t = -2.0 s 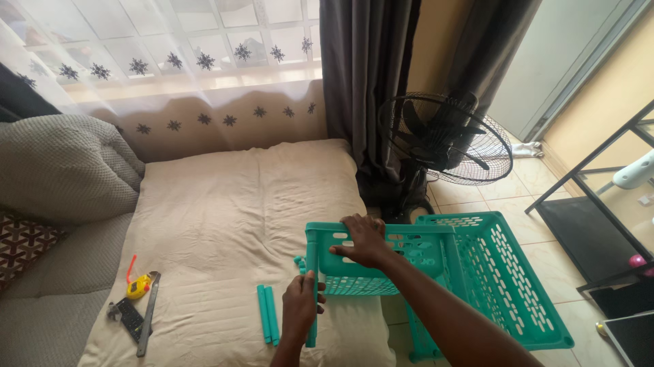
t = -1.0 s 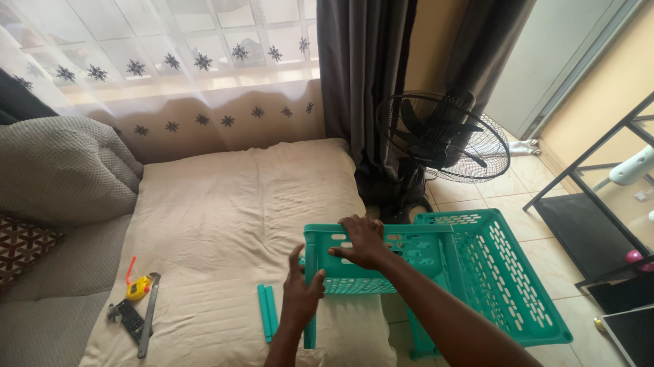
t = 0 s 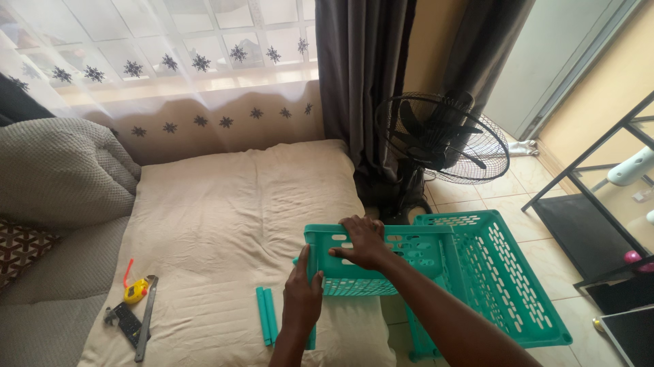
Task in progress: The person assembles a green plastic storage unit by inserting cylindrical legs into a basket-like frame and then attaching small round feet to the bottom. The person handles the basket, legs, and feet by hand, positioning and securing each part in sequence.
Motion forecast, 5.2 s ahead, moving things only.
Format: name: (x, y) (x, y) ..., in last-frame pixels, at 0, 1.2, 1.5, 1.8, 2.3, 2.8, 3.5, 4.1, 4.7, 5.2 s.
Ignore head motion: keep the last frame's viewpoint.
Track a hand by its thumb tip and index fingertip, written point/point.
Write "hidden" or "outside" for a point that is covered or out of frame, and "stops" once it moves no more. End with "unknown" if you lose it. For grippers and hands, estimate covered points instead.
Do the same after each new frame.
left hand: (320, 270)/(306, 243) (291, 274)/(291, 277) (287, 271)/(295, 283) (295, 271)/(297, 278) (315, 279)/(312, 289) (311, 276)/(312, 288) (299, 269)/(316, 291) (296, 270)/(315, 289) (309, 270)/(308, 286) (318, 276)/(305, 282)

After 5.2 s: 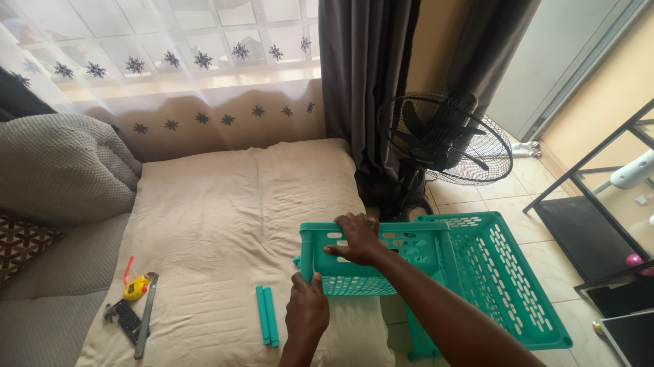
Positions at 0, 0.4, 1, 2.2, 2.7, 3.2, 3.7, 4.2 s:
green perforated plastic basket: (375, 258) (375, 258) (376, 257) (382, 259) (389, 262) (398, 270) (379, 260) (338, 265)
green cylindrical plastic leg: (307, 285) (307, 286) (306, 292) (313, 296) (325, 299) (367, 311) (390, 310) (417, 323)
left hand: (318, 274)/(305, 280) (312, 269)/(308, 287) (308, 268)/(313, 287) (304, 270)/(321, 286) (318, 273)/(335, 290) (360, 290)/(377, 300) (295, 265)/(301, 271) (252, 246)/(259, 245)
right hand: (325, 253)/(337, 224) (325, 252)/(337, 223) (326, 252)/(337, 223) (334, 255)/(341, 225) (336, 234)/(349, 228) (352, 245)/(367, 240) (362, 232)/(380, 228) (386, 243)/(393, 239)

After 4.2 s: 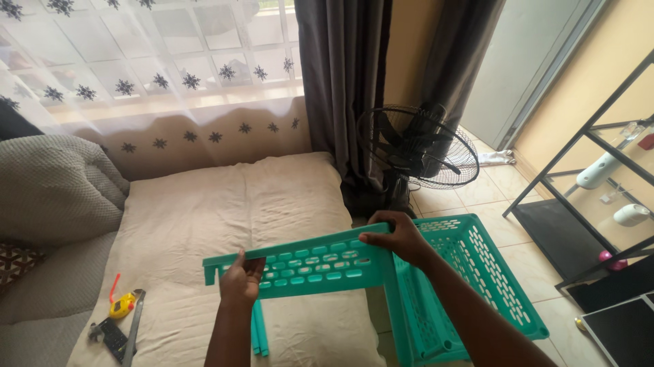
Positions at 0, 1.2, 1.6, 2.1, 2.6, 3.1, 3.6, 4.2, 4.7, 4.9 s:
green perforated plastic basket: (322, 265) (285, 244) (300, 244) (316, 246) (331, 249) (341, 260) (343, 269) (348, 266) (352, 265) (350, 261)
green cylindrical plastic leg: (396, 316) (359, 324) (361, 331) (371, 330) (380, 329) (388, 328) (389, 331) (385, 330) hidden hidden
left hand: (240, 253)/(247, 252) (338, 249)/(335, 248) (361, 264)/(361, 266) (379, 279)/(380, 270) (385, 306)/(388, 304) (308, 281)/(317, 277) (284, 269)/(268, 254) (296, 266)/(278, 253) (299, 266)/(282, 253) (296, 260)/(278, 247)
right hand: (362, 239)/(370, 236) (339, 203)/(336, 202) (311, 189)/(314, 192) (323, 204)/(338, 216) (334, 216)/(357, 233) (340, 228)/(374, 243) (341, 239)/(371, 250) (337, 232)/(345, 240) (316, 245)/(317, 233) (308, 256)/(308, 246)

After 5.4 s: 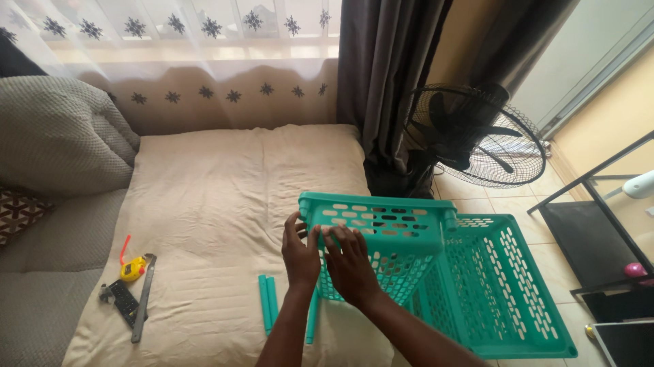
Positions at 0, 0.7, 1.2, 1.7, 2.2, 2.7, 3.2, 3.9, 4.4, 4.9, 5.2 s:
green perforated plastic basket: (376, 245) (370, 231) (369, 225) (370, 221) (373, 221) (374, 223) (375, 230) (383, 244) (392, 255) (400, 269) (398, 268)
green cylindrical plastic leg: (273, 303) (274, 301) (275, 309) (276, 311) (282, 310) (286, 304) (289, 276) (308, 255) (317, 266) (325, 279) (324, 289)
left hand: (316, 226)/(299, 213) (271, 301)/(267, 298) (283, 320)/(275, 315) (288, 322)/(277, 316) (300, 319)/(294, 318) (299, 318)/(295, 307) (304, 283)/(286, 280) (326, 244)/(324, 256) (334, 253)/(331, 266) (344, 270)/(337, 287) (334, 287)/(317, 286)
right hand: (326, 257)/(326, 230) (319, 249)/(325, 219) (319, 247)/(326, 220) (319, 248)/(325, 220) (322, 249)/(329, 222) (323, 251)/(331, 225) (326, 254)/(331, 227) (339, 266)/(337, 245) (351, 245)/(353, 232) (336, 228)/(346, 235) (328, 226)/(344, 236)

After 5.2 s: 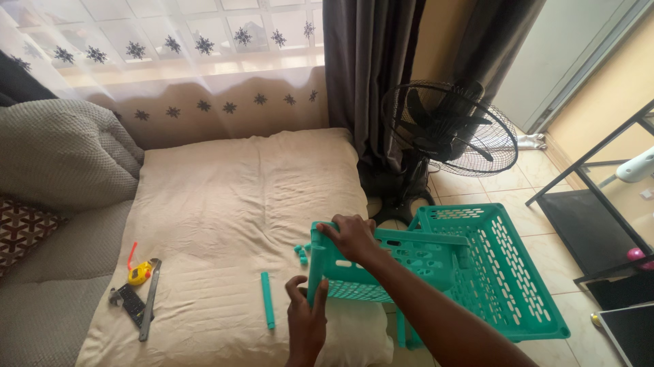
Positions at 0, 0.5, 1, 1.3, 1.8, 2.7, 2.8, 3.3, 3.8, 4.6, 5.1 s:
green cylindrical plastic leg: (314, 285) (305, 292) (304, 289) (304, 290) (304, 287) (308, 284) (305, 288) (303, 296) (303, 296) (305, 287) (300, 296)
left hand: (323, 283)/(309, 284) (312, 291)/(298, 291) (311, 287)/(295, 287) (312, 289)/(294, 287) (313, 280)/(296, 281) (310, 266)/(309, 279) (307, 269)/(313, 284) (296, 266)/(316, 281) (297, 263)/(313, 282) (313, 278)/(303, 292) (299, 270)/(309, 295)

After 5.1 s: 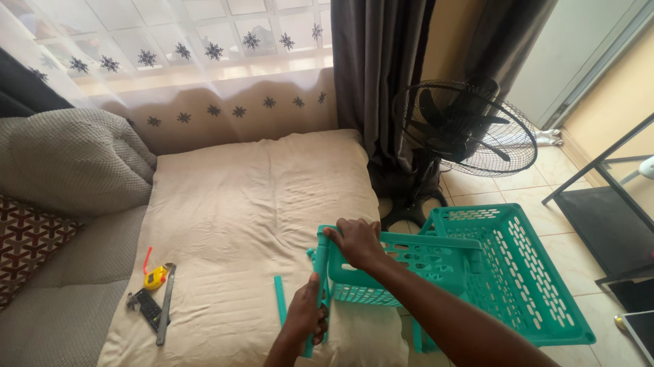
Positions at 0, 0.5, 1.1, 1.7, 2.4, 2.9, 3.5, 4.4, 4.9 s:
green cylindrical plastic leg: (315, 300) (316, 301) (317, 301) (319, 287) (317, 285) (315, 292) (314, 294) (318, 282) (318, 282)
left hand: (313, 274)/(324, 299) (308, 273)/(327, 296) (310, 273)/(327, 298) (329, 278)/(319, 293) (322, 269)/(319, 293) (314, 261)/(323, 291) (311, 261)/(324, 288) (331, 279)/(311, 273) (329, 271)/(318, 285)

